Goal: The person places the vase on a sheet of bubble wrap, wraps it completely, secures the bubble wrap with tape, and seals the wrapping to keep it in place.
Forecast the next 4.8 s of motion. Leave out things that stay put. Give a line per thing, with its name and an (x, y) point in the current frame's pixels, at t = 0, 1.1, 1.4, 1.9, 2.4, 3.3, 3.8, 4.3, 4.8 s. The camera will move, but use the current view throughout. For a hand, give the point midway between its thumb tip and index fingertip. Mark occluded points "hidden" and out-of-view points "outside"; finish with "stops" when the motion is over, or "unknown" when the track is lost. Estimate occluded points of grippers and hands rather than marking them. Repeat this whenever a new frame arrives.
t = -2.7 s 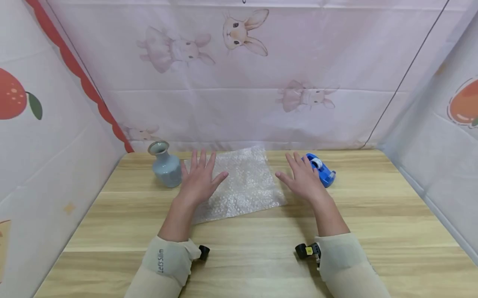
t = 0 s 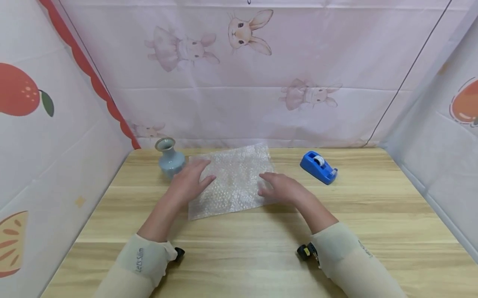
clear bubble wrap sheet: (232, 180) (234, 186) (238, 190) (244, 193) (245, 191) (247, 190) (246, 185) (250, 183) (250, 183)
left hand: (210, 168) (220, 213) (237, 219) (232, 203) (202, 189) (204, 187) (204, 184) (187, 163) (159, 151)
right hand: (256, 182) (267, 193) (270, 198) (275, 195) (277, 193) (280, 190) (277, 185) stops

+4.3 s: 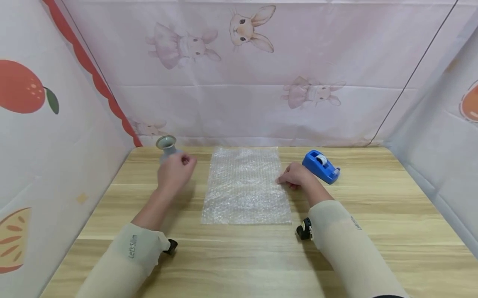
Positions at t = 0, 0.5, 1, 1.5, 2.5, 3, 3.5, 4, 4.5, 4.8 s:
pale blue ceramic vase: (171, 155) (171, 155) (178, 164) (180, 165) (231, 179) (237, 185) (241, 185) (245, 185) (248, 181) (251, 177)
left hand: (188, 161) (160, 149) (173, 143) (173, 144) (214, 165) (220, 171) (224, 170) (226, 168) stops
right hand: (278, 183) (280, 181) (279, 181) (280, 181) (280, 181) (281, 178) (257, 171) (250, 179) (254, 175) (259, 173)

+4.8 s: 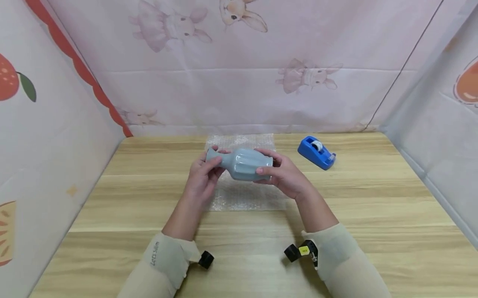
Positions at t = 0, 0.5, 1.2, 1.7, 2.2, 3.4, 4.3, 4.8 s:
pale blue ceramic vase: (243, 164) (243, 171) (239, 179) stops
clear bubble wrap sheet: (242, 175) (242, 175) (242, 175) (242, 175) (242, 175) (242, 164) stops
left hand: (217, 153) (217, 171) (215, 179) (214, 177) (214, 176) (245, 187) stops
right hand: (251, 160) (255, 169) (251, 178) (249, 176) (250, 173) (266, 211) (266, 190) (260, 183)

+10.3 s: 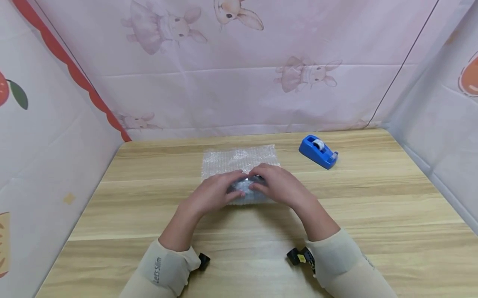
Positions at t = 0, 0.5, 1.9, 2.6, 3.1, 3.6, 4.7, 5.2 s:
pale blue ceramic vase: (241, 189) (242, 188) (244, 188) (244, 186) (243, 181) (239, 176) (238, 174) (240, 171)
left hand: (244, 185) (242, 188) (242, 180) (243, 187) (239, 186) (240, 177) (235, 180) (239, 176)
right hand: (245, 183) (245, 183) (247, 190) (245, 187) (243, 183) (241, 181) (236, 177) (237, 177)

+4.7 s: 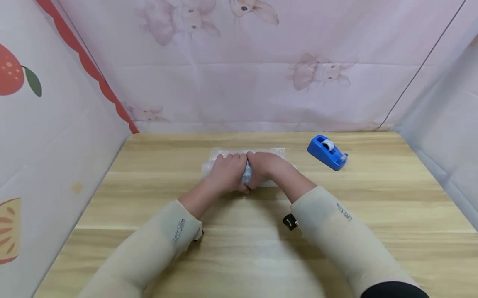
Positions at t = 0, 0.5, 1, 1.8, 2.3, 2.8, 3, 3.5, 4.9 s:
left hand: (243, 177) (246, 174) (244, 174) (246, 175) (247, 173) (247, 173) (247, 173) (249, 172) (250, 168)

